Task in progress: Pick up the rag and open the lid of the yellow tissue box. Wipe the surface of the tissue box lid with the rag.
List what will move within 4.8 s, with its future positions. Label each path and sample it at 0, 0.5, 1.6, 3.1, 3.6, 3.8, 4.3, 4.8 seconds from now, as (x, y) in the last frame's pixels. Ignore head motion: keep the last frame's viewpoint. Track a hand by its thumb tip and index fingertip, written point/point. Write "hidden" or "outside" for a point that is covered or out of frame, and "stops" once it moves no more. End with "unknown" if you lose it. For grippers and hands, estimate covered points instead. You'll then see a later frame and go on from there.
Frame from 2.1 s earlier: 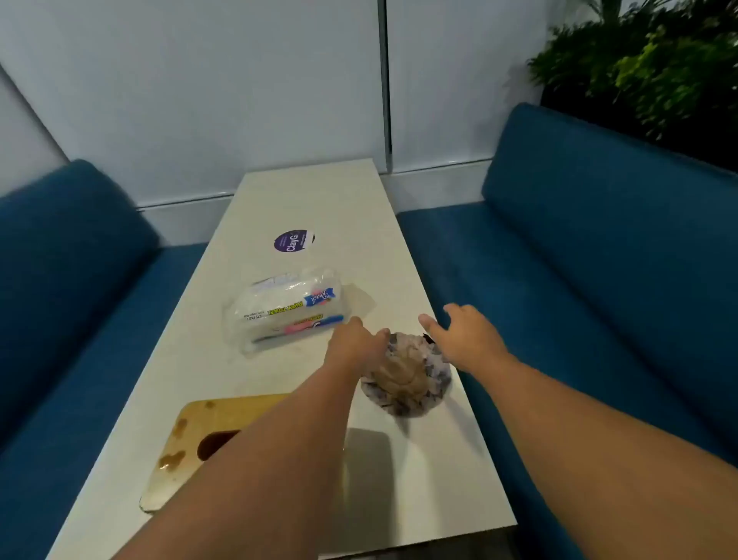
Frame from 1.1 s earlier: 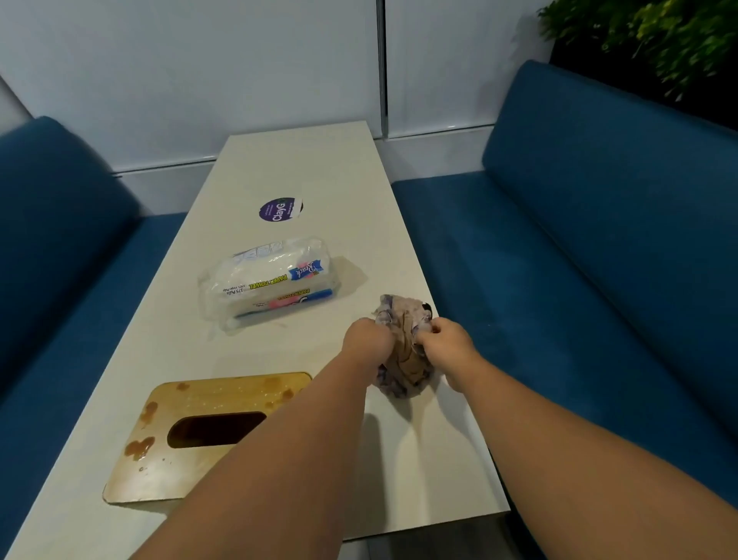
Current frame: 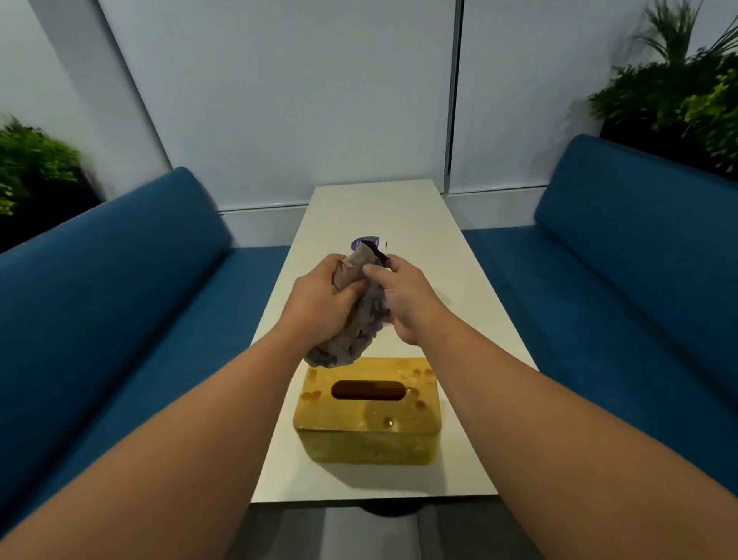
gray-brown patterned rag: (355, 314) (280, 385) (258, 398) (493, 484) (472, 483) (469, 480) (470, 490) (470, 479)
wooden slotted tissue box lid: (369, 394) (369, 394) (387, 384) (497, 425) (501, 431) stops
left hand: (363, 273)/(354, 260) (291, 315)/(290, 348) (275, 330)/(272, 364) (498, 425)/(485, 425) (523, 445)/(510, 432) (531, 453)/(526, 432) (533, 464)/(523, 457) (525, 449)/(517, 443)
right hand: (364, 268)/(359, 264) (332, 405)/(342, 368) (350, 433)/(348, 389) (514, 474)/(500, 435) (533, 480)/(514, 424) (536, 467)/(519, 438) (531, 468)/(518, 434) (530, 469)/(518, 436)

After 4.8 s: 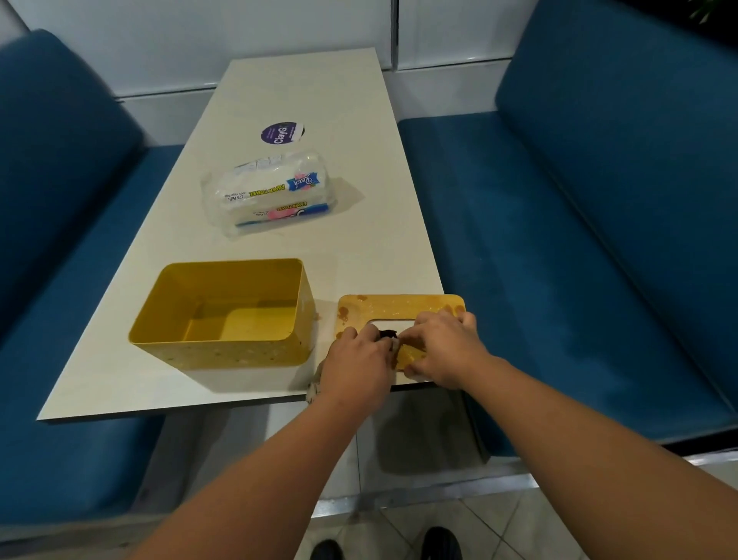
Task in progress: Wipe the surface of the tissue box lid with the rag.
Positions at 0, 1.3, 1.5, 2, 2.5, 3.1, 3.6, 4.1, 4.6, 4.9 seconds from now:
gray-brown patterned rag: (329, 376) (312, 385) (314, 386) (332, 365) (320, 374) (332, 373) (331, 377) (336, 379) stops
left hand: (392, 345)/(392, 339) (382, 358)/(383, 354) (385, 356)/(386, 350) (360, 352)/(359, 351) (347, 367)/(353, 356) (359, 366)/(363, 358) (359, 366)/(362, 359) (365, 366)/(367, 360) (378, 363)/(380, 358) (373, 369)/(377, 361)
right hand: (398, 363)/(395, 332) (383, 356)/(383, 331) (383, 357)/(381, 332) (382, 365)/(385, 335) (374, 363)/(374, 333) (374, 363)/(374, 335) (377, 370)/(374, 339) (380, 360)/(392, 303) (379, 361)/(391, 316) (377, 363)/(391, 315)

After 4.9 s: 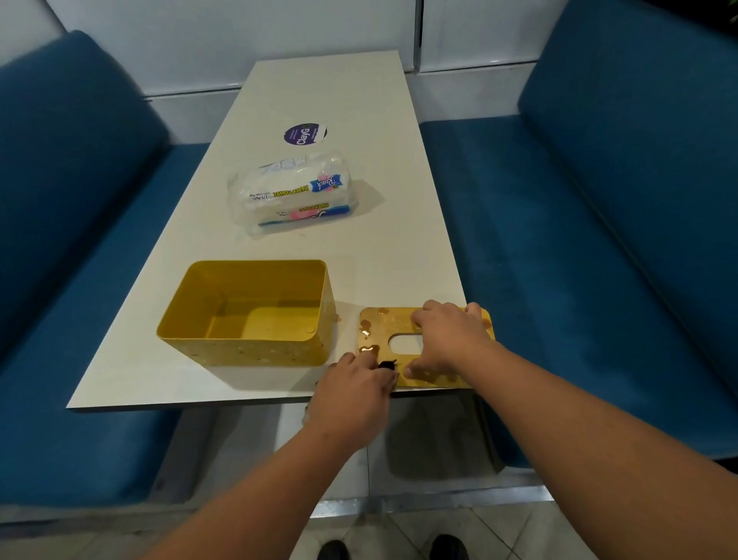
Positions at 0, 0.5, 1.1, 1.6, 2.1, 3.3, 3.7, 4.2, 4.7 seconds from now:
gray-brown patterned rag: (362, 381) (355, 369) (351, 353) (365, 367) (360, 359) (359, 372) (357, 355) (355, 336) (364, 354)
left hand: (394, 374)/(397, 366) (381, 363)/(380, 352) (368, 350)/(366, 343) (390, 367)/(394, 356) (380, 354)/(386, 346) (382, 371)/(386, 359) (363, 330)/(367, 324) (385, 342)/(380, 326) (378, 362)/(391, 335)
right hand: (398, 368)/(412, 319) (388, 368)/(400, 314) (389, 369)/(400, 313) (390, 364)/(401, 311) (389, 370)/(403, 315) (389, 370)/(402, 311) (390, 369)/(403, 315) (391, 366)/(403, 316) (394, 352)/(402, 309)

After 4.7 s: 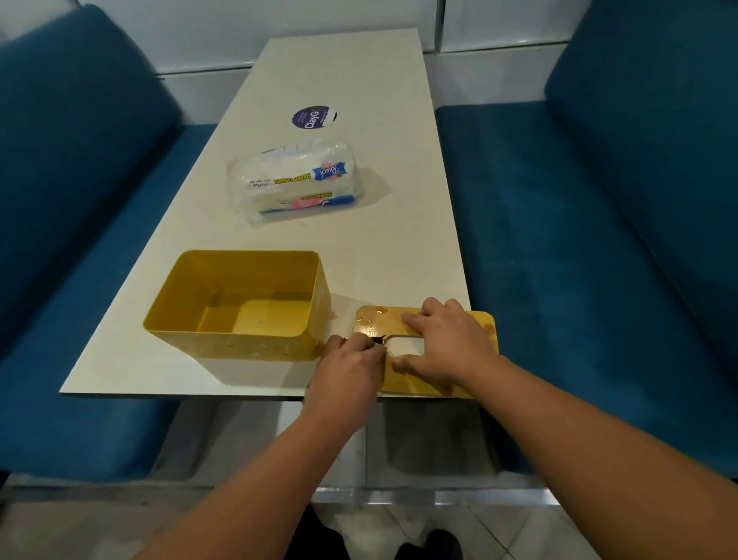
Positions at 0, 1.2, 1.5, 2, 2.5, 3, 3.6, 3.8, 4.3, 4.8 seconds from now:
gray-brown patterned rag: (357, 356) (356, 322) (354, 333) (355, 335) (357, 331) (370, 334) (361, 333) (359, 327) (355, 338) (364, 382)
left hand: (371, 365)/(387, 337) (371, 312)/(377, 295) (381, 325)/(387, 311) (382, 327)/(390, 312) (385, 322)/(392, 306) (393, 333)/(404, 318) (387, 330)/(392, 315) (381, 323)/(388, 309) (377, 344)/(387, 317) (370, 396)/(392, 379)

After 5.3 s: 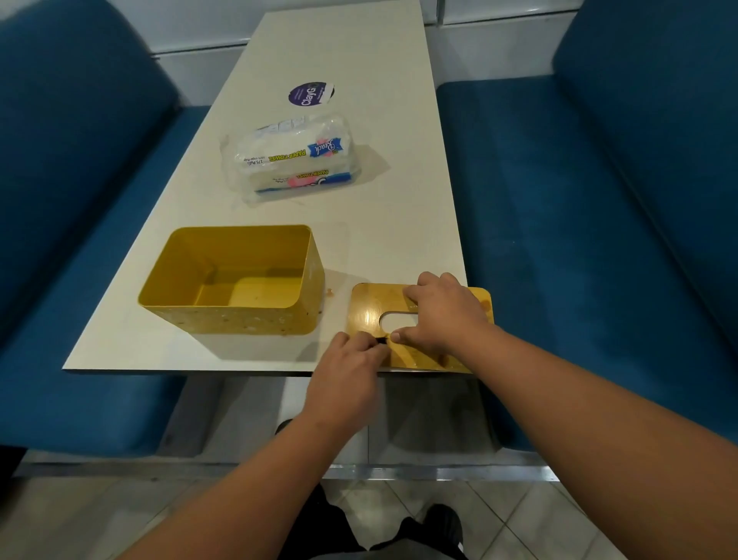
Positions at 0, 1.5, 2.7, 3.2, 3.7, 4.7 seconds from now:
gray-brown patterned rag: (360, 356) (476, 320) (462, 360) (448, 359) (480, 369) (498, 354)
left hand: (371, 362)/(390, 346) (392, 314)/(395, 304) (389, 338)/(393, 323) (389, 338)/(392, 323) (390, 338)/(393, 323) (435, 357)/(430, 329)
right hand: (384, 329)/(403, 289) (454, 304)/(453, 270) (423, 365)/(425, 353) (410, 363)/(413, 357) (440, 374)/(439, 366) (462, 350)/(457, 344)

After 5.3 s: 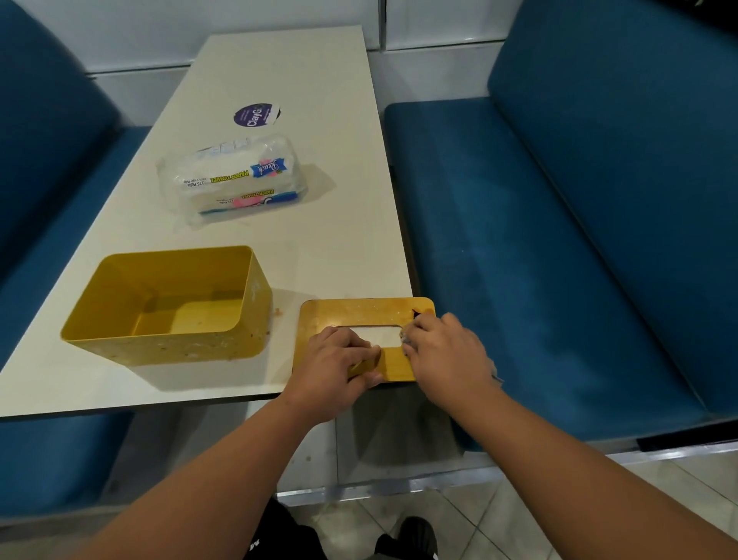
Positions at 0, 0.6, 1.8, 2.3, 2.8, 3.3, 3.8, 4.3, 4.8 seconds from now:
gray-brown patterned rag: (436, 344) (450, 356) (429, 341) (417, 313) (416, 325) (450, 333) (341, 304) (350, 312) (331, 312)
left hand: (384, 368)/(380, 342) (382, 368)/(380, 340) (373, 373)/(369, 346) (373, 373)/(370, 349) (374, 375)/(371, 353) (373, 371)/(373, 343) (350, 248)/(340, 232) (376, 308)/(377, 289) (368, 307)/(368, 298)
right hand: (404, 337)/(401, 332) (429, 361)/(427, 349) (409, 341)/(403, 331) (399, 310)/(393, 303) (394, 325)/(387, 318) (421, 288)/(415, 294) (382, 266)/(374, 251) (371, 353)/(391, 300) (369, 356)/(391, 298)

